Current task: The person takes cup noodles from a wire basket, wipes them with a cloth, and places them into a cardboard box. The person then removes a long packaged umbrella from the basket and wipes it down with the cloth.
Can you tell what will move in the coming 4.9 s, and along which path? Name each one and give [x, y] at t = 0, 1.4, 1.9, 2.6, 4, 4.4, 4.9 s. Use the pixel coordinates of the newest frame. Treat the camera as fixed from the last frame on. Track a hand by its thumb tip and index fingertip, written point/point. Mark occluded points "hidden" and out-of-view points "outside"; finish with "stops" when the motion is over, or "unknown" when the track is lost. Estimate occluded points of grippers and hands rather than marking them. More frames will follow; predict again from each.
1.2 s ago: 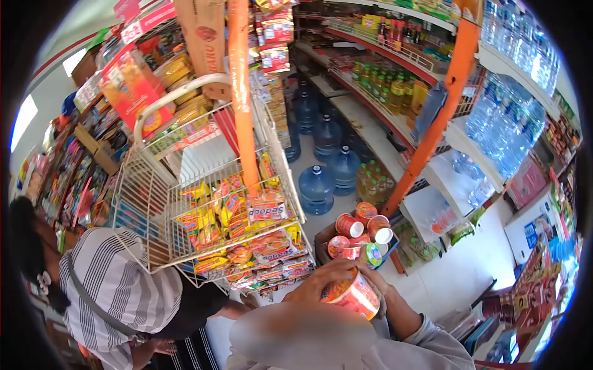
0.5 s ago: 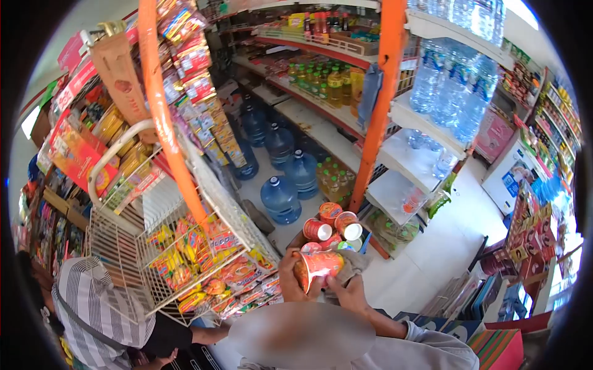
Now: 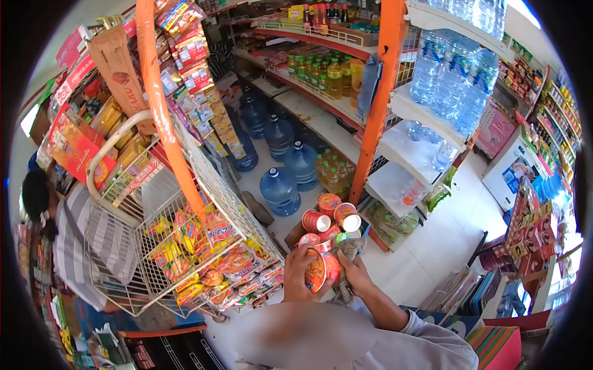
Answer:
orange cup noodle: [322, 271] [317, 282] [302, 273] [314, 277] [310, 272] [309, 256] [328, 220]
grey-brown cloth: [347, 259] [337, 263] hidden hidden [333, 266] [375, 250] [403, 253]
left hand: [331, 278]/[314, 255] [317, 289]/[306, 262] [310, 282]/[298, 265] [302, 288]/[298, 261] [311, 272]/[298, 258] [301, 257]/[284, 250] [336, 224]/[319, 206]
right hand: [338, 251]/[335, 247] [332, 249]/[318, 255] [305, 291]/[314, 264] [321, 268]/[311, 273] [327, 283]/[321, 264] [369, 252]/[366, 248] [406, 245]/[402, 251]

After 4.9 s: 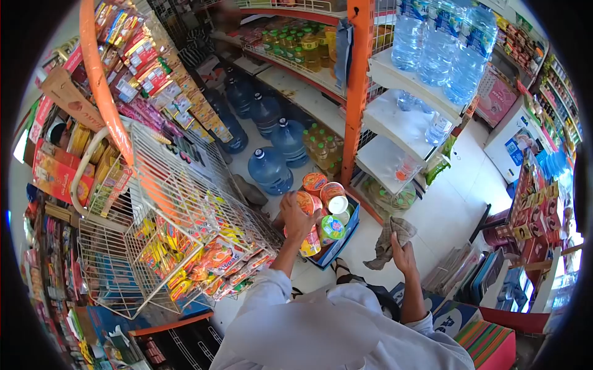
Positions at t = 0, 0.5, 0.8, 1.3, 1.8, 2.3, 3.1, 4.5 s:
grey-brown cloth: [390, 240] [396, 232] [378, 216] [337, 208] [379, 230] [371, 224] [290, 249] [310, 196]
long orange packaged umbrella: [109, 116] [109, 116] [109, 116] [109, 116] [85, 78] [53, 121] [280, 192] [270, 234]
left hand: [317, 210]/[296, 192] [320, 223]/[302, 206] [310, 246]/[289, 234] [133, 232]/[126, 232] [135, 142]/[129, 143] [97, 167]/[108, 174] [279, 297]/[268, 295] [268, 338]/[258, 332]
right hand: [394, 233]/[390, 237] [400, 224]/[395, 228] [378, 209]/[377, 208] [338, 206]/[336, 197] [380, 227]/[375, 220] [382, 216]/[376, 208] [261, 234]/[268, 220] [298, 152]/[290, 160]

